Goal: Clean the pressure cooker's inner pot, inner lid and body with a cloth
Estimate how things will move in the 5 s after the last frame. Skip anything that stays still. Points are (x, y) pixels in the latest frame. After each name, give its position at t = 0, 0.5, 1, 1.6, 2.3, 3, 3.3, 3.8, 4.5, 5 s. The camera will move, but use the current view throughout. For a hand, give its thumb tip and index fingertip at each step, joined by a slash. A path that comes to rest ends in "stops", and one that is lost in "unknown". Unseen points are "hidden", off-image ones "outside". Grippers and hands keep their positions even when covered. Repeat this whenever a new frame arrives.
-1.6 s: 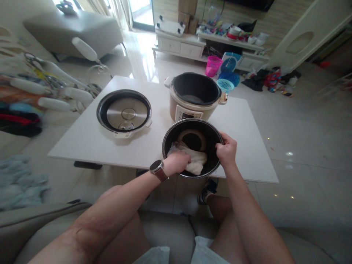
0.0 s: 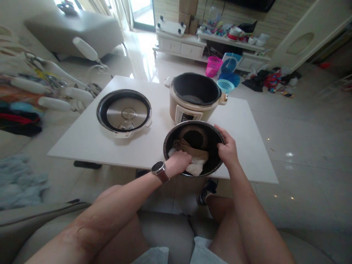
gold inner pot with black lining: (194, 149) (190, 146) (193, 147) (193, 148) (192, 148) (190, 145) (190, 146) (187, 141) stops
beige cleaning cloth: (193, 159) (203, 152) (203, 154) (204, 156) (198, 158) (195, 154) (195, 155) (193, 149) (190, 152) (198, 148)
left hand: (188, 162)/(189, 165) (198, 163)/(210, 159) unknown
right hand: (217, 146)/(213, 130) (215, 148)/(209, 134) (218, 144)/(216, 134) (218, 146)/(211, 135) (215, 144)/(210, 133) (214, 147)/(209, 139) (213, 147)/(209, 138) (210, 146)/(207, 136) (211, 142)/(211, 133) (210, 142)/(205, 134)

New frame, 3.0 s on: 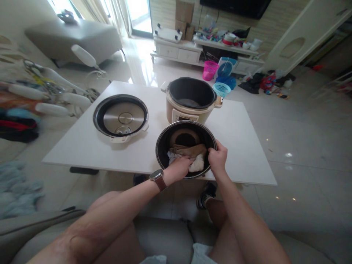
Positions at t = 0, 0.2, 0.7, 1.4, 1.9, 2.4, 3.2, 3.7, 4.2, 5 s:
beige cleaning cloth: (193, 158) (192, 158) (190, 152) (188, 155) (195, 152) (192, 155) (187, 145) (190, 154) (185, 155) (189, 156)
left hand: (189, 166)/(197, 163) (187, 165)/(196, 164) (185, 161)/(195, 158) (181, 162)/(184, 164) (191, 161)/(202, 157) (186, 165)/(193, 166) (179, 150)/(189, 143) (183, 163)/(192, 164) (180, 163)/(184, 164) (183, 164)/(187, 165)
right hand: (210, 149)/(205, 142) (210, 150)/(205, 141) (207, 148)/(203, 139) (208, 145)/(208, 136) (206, 145)/(201, 137) (207, 143)/(204, 138) (207, 147)/(203, 136) (205, 147)/(202, 137) (208, 146)/(205, 134) (206, 147)/(206, 138)

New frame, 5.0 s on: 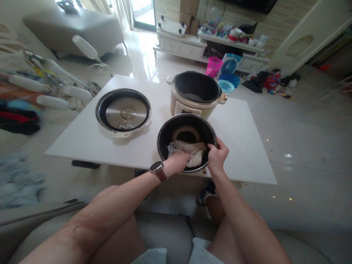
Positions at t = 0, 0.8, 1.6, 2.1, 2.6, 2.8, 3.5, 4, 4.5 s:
beige cleaning cloth: (191, 153) (197, 153) (191, 157) (198, 154) (200, 155) (194, 157) (193, 143) (198, 152) (189, 153)
left hand: (185, 161)/(189, 163) (192, 161)/(202, 158) (186, 163)/(187, 165) (193, 162)/(202, 158) (192, 167)/(202, 167) (187, 166)/(193, 167) (183, 151)/(194, 141) (191, 162)/(202, 158) (180, 161)/(188, 164)

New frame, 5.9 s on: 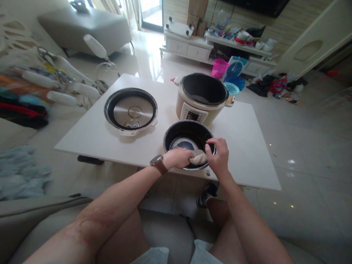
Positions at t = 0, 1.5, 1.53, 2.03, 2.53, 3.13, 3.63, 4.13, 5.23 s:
gold inner pot with black lining: (190, 144) (206, 146) (205, 146) (200, 145) (200, 145) (204, 149) (198, 145) stops
beige cleaning cloth: (198, 158) (198, 124) (197, 123) (184, 120) (179, 121) (193, 122) (173, 128) (187, 120) (180, 121)
left hand: (188, 161)/(190, 164) (195, 141)/(202, 125) (195, 138)/(200, 124) (186, 129)/(187, 123) (181, 126)/(182, 125) (195, 138)/(198, 125) (177, 126)/(180, 129) (190, 135)/(192, 123) (183, 126)/(184, 124)
right hand: (206, 146)/(206, 147) (224, 129)/(225, 144) (224, 129)/(225, 145) (219, 132)/(222, 146) (224, 133)/(228, 148) (226, 131)/(229, 148) (227, 133)/(227, 148) (221, 133)/(224, 148) (225, 130)/(228, 146)

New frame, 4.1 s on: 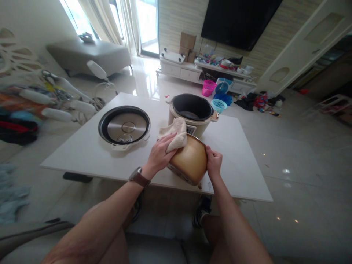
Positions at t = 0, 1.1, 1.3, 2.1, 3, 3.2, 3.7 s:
gold inner pot with black lining: (189, 159) (188, 159) (186, 156) (183, 152) (188, 156) stops
beige cleaning cloth: (175, 134) (170, 135) (169, 131) (163, 132) (164, 140) (166, 131) (172, 131)
left hand: (178, 148)/(180, 137) (172, 139)/(174, 138) (170, 139)/(172, 136) (165, 136)/(167, 132) (168, 140)/(171, 142) (167, 136)/(169, 133) (173, 141)/(175, 133)
right hand: (207, 145)/(211, 159) (211, 143)/(214, 158) (211, 144)/(212, 159) (211, 145)/(207, 156) (215, 148)/(213, 157) (210, 151)/(206, 156) (212, 143)/(212, 155)

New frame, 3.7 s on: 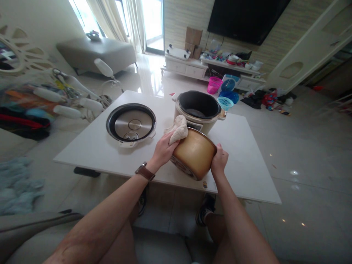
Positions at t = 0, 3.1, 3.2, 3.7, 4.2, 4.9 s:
beige cleaning cloth: (178, 130) (172, 134) (172, 133) (179, 130) (170, 138) (178, 130)
left hand: (179, 139)/(181, 132) (174, 135)/(176, 135) (175, 135)/(177, 134) (179, 139)/(182, 135) (171, 138)/(174, 140) (179, 141)/(180, 132)

